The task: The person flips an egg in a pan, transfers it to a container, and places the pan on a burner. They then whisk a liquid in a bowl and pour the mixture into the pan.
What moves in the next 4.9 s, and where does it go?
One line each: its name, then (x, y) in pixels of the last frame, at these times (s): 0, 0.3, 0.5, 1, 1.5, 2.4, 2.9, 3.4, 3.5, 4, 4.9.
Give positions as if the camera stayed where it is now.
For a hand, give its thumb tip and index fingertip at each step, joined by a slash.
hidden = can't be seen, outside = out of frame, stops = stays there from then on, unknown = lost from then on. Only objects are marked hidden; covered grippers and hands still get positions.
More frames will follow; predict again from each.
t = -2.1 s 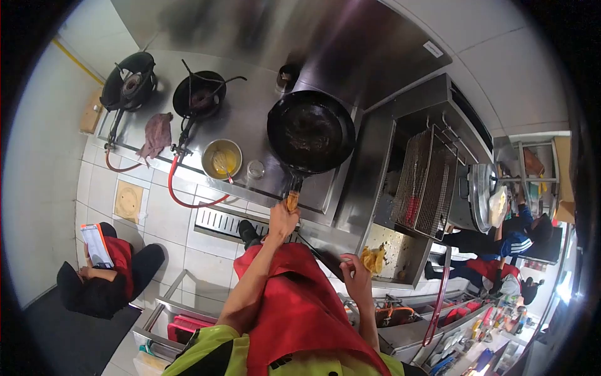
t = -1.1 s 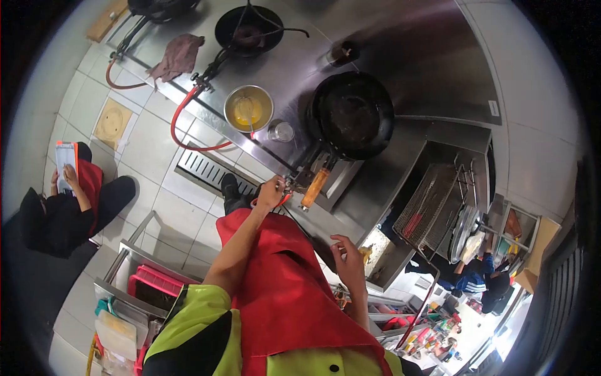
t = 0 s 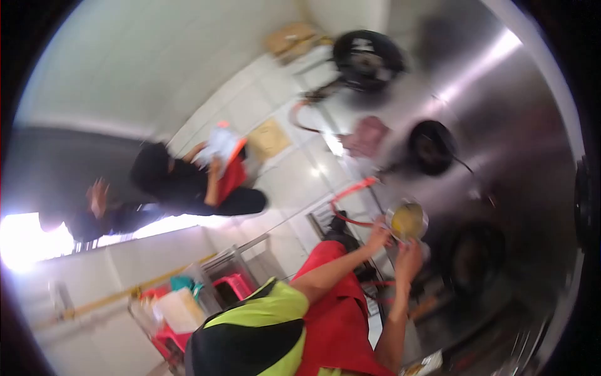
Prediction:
steel mixing bowl: (407, 222) (409, 220) (408, 221) (384, 196) (383, 196) (376, 195) (381, 192) (410, 196) (418, 199) (436, 211) (456, 237)
small wire whisk: (407, 232) (412, 228) (417, 225) (390, 205) (397, 200) (394, 189) (392, 198) (415, 200) (409, 209) (436, 216) (435, 236)
left hand: (388, 228)/(387, 219) (399, 222)/(397, 201) (397, 220)/(396, 197) (371, 208)/(368, 176) (370, 213)/(361, 181) (365, 211)/(354, 175) (369, 212)/(363, 173) (395, 217)/(390, 175) (401, 219)/(398, 176) (415, 224)/(425, 191) (439, 242)/(462, 211)
right hand: (406, 247)/(412, 242) (407, 235)/(414, 232) (414, 233)/(419, 229) (396, 218)/(399, 219) (396, 220)/(400, 221) (392, 211)/(397, 213) (399, 212)/(406, 219) (420, 223)/(422, 229) (426, 226)/(426, 233) (440, 238)/(437, 241) (448, 264)/(444, 264)

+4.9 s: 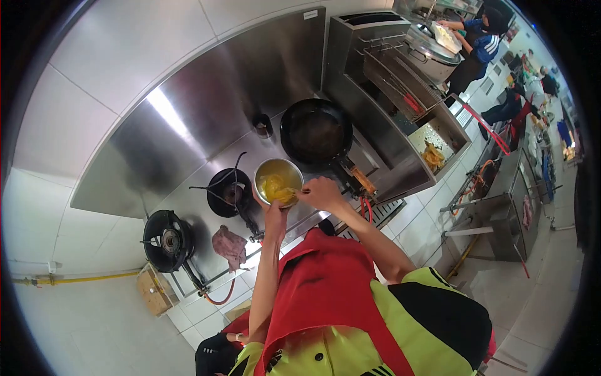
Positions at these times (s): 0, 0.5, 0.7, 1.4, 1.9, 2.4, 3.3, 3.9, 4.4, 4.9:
steel mixing bowl: (279, 183) (279, 178) (280, 178) (275, 177) (280, 177) (292, 177) (282, 172) (277, 180) (267, 193) (262, 181)
small wire whisk: (288, 193) (292, 174) (292, 174) (284, 185) (292, 177) (298, 177) (292, 177) (295, 180) (280, 188) (273, 185)
left hand: (283, 202)/(257, 183) (282, 196)/(255, 178) (282, 197)/(256, 177) (279, 194)/(269, 181) (282, 197)/(259, 177) (292, 199)/(266, 178) (282, 193)/(259, 174) (279, 195)/(255, 180) (269, 204)/(246, 190) (266, 201)/(240, 183)
right hand: (298, 189)/(303, 189) (299, 183)/(305, 182) (299, 183)/(305, 183) (296, 183)/(299, 181) (304, 184)/(310, 186) (311, 186)/(315, 185) (305, 181)/(312, 183) (301, 184)/(313, 186) (289, 187)/(303, 189) (285, 186)/(292, 186)

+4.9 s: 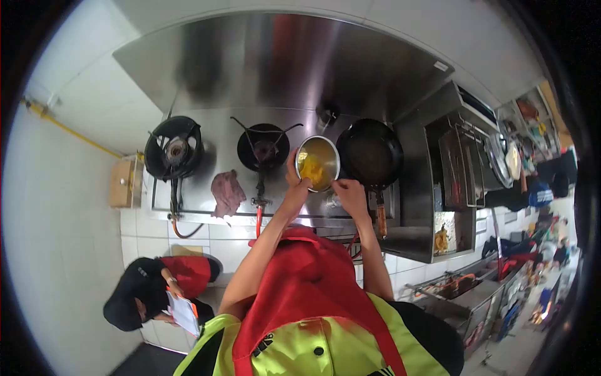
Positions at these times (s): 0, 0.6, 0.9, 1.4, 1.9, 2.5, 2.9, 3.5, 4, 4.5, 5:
steel mixing bowl: (317, 164) (316, 160) (314, 160) (312, 161) (320, 166) (326, 163) (329, 167) (329, 166) (331, 168) (333, 168) (341, 166)
small wire whisk: (322, 174) (321, 171) (320, 169) (317, 174) (330, 170) (331, 173) (332, 181) (333, 181) (339, 171) (337, 183) (352, 170)
left hand: (308, 183)/(297, 151) (304, 179)/(292, 147) (305, 176)/(292, 146) (307, 180)/(291, 150) (313, 183)/(299, 153) (316, 181)/(303, 150) (316, 184)/(307, 153) (321, 185)/(310, 153) (323, 187)/(310, 153) (326, 187)/(313, 155) (332, 183)/(321, 152)
right hand: (332, 183)/(336, 186) (331, 178)/(334, 185) (330, 176)/(333, 181) (332, 176)/(337, 178) (336, 182)/(338, 182) (341, 182)/(344, 184) (346, 185)/(349, 190) (347, 183)/(349, 186) (353, 184)/(356, 186) (350, 188)/(352, 188) (354, 185)/(355, 185)

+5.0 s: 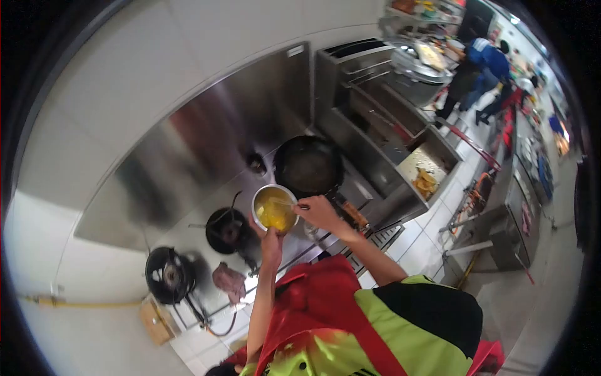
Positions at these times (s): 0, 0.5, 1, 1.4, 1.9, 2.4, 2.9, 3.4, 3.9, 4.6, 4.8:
steel mixing bowl: (275, 210) (285, 201) (288, 197) (288, 189) (285, 187) (274, 198) (259, 225) (254, 233) (253, 235) (276, 194) (280, 186)
small wire whisk: (285, 205) (296, 206) (296, 198) (298, 188) (302, 180) (316, 158) (319, 172) (320, 164) (321, 164) (286, 190) (298, 166)
left hand: (277, 228)/(253, 212) (286, 220)/(262, 203) (288, 215)/(266, 199) (287, 207)/(289, 194) (285, 201)/(273, 190) (275, 214)/(257, 204) (260, 241)/(260, 230) (257, 248)/(255, 235) (256, 252)/(255, 241) (279, 210)/(259, 196) (281, 200)/(263, 188)
right hand: (295, 215)/(299, 213) (305, 209)/(310, 209) (308, 204)/(313, 203) (314, 191)/(321, 186) (318, 177)/(326, 177) (322, 160)/(329, 160) (325, 169)/(331, 169) (326, 168)/(331, 167) (326, 167)/(332, 167) (299, 190)/(306, 188) (310, 167)/(317, 166)

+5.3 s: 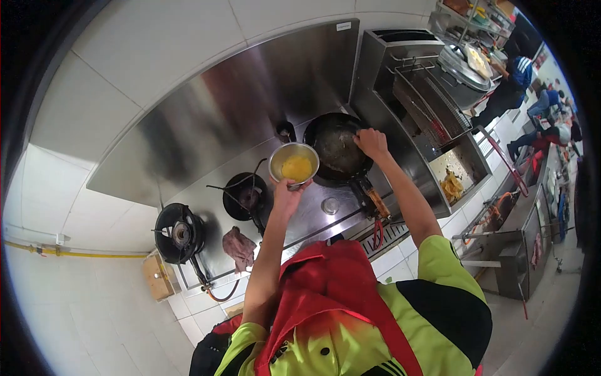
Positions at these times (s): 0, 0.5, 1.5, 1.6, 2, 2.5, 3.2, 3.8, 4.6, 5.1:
steel mixing bowl: (294, 164) (279, 183) (286, 190) (288, 191) (302, 198) (299, 197) (300, 200) (300, 199) (302, 202) (307, 207)
small wire whisk: (348, 140) (344, 144) (353, 150) (348, 150) (314, 201) (306, 205) (308, 203) (308, 207) stops
left hand: (293, 180)/(282, 169) (277, 200)/(272, 187) (284, 208)/(276, 194) (285, 209)/(283, 197) (300, 217)/(284, 196) (300, 217)/(278, 195) (299, 219)/(278, 197) (300, 219)/(278, 196) (301, 221)/(280, 198) (304, 226)/(286, 202)
right hand: (354, 139)/(359, 139) (350, 145)/(357, 143) (360, 150)/(364, 154) (356, 154)/(357, 158) (332, 200)/(331, 197) (322, 206)/(323, 207) (323, 207)/(323, 208) (320, 208)/(322, 210) (321, 213)/(324, 213) (324, 212)/(328, 215)

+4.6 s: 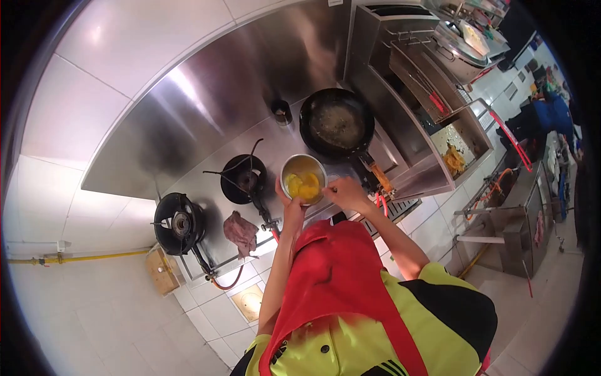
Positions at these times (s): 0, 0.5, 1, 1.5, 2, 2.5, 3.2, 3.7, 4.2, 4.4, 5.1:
steel mixing bowl: (303, 180) (308, 184) (310, 181) (305, 183) (302, 185) (292, 187) (283, 189) (282, 193) (278, 195) (278, 195) (288, 199)
small wire whisk: (312, 186) (313, 186) (318, 186) (312, 191) (309, 186) (302, 187) (295, 189) (295, 194) (291, 196) (291, 196) (293, 205)
left hand: (303, 199)/(280, 177) (307, 204)/(286, 181) (308, 203)/(286, 179) (305, 203)/(283, 181) (302, 204)/(278, 183) (292, 209)/(270, 190) (284, 212)/(266, 196) (283, 215)/(264, 198) (280, 216)/(270, 200) (279, 217)/(268, 200) (289, 217)/(265, 200)
right hand: (324, 189)/(327, 190) (327, 189)/(331, 191) (329, 189)/(333, 192) (324, 191)/(329, 194) (320, 188)/(325, 188) (368, 168)/(377, 162) (374, 182)/(385, 177) (358, 202)/(361, 192) (375, 212)/(375, 190) (375, 212)/(375, 190) (299, 210)/(303, 198)

